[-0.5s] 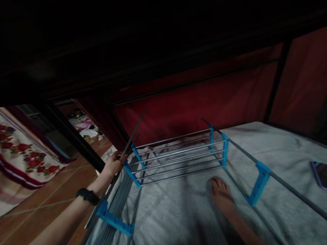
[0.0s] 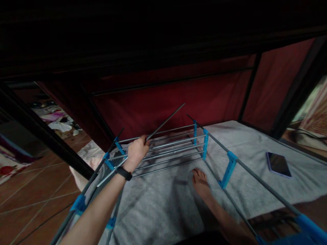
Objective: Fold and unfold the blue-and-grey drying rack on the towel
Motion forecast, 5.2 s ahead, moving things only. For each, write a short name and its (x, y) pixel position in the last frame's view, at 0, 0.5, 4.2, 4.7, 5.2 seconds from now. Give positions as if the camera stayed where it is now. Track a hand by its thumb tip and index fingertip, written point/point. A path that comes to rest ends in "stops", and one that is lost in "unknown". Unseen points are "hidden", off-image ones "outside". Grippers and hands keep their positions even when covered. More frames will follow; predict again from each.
grey metal rod: (143, 144) (155, 191) hidden hidden (170, 203)
left hand: (148, 142)/(146, 141) (157, 187)/(158, 188) unknown
right hand: (195, 178)/(191, 173) (199, 176)/(195, 171) (214, 165)/(215, 165) (211, 186)/(209, 176) (200, 192)/(193, 190)

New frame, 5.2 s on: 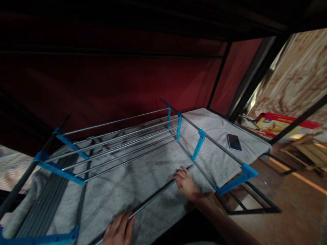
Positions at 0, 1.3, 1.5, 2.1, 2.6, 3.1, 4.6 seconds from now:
grey metal rod: (148, 201) (151, 192) (148, 191) (147, 195) (145, 196) (139, 201) (140, 198)
left hand: (129, 226)/(135, 217) (135, 211)/(137, 204) (135, 206)/(137, 199) (113, 226)/(116, 218) outside/(74, 237) outside/(71, 237) outside/(76, 238)
right hand: (178, 180)/(171, 181) (179, 172)/(173, 173) (178, 172)/(172, 171) (173, 184)/(169, 181) (172, 184)/(169, 179) (137, 211)/(127, 210) (89, 235)/(84, 239)

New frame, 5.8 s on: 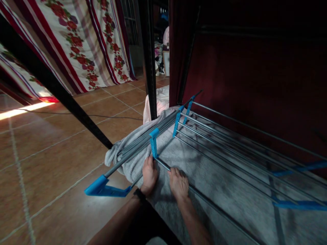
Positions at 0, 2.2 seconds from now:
right hand: (170, 172)/(170, 174) (208, 202)/(213, 200)

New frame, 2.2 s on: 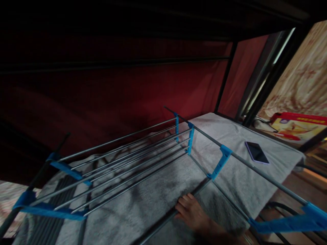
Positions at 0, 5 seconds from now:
grey metal rod: (161, 224) (164, 204)
right hand: (174, 216)/(175, 208) (189, 143)/(189, 142)

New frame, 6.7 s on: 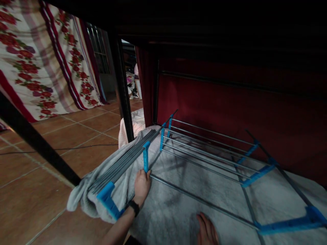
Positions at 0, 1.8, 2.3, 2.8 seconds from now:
right hand: (203, 231)/(196, 217) (207, 221)/(202, 212) (236, 220)/(232, 213) (259, 233)/(266, 228)

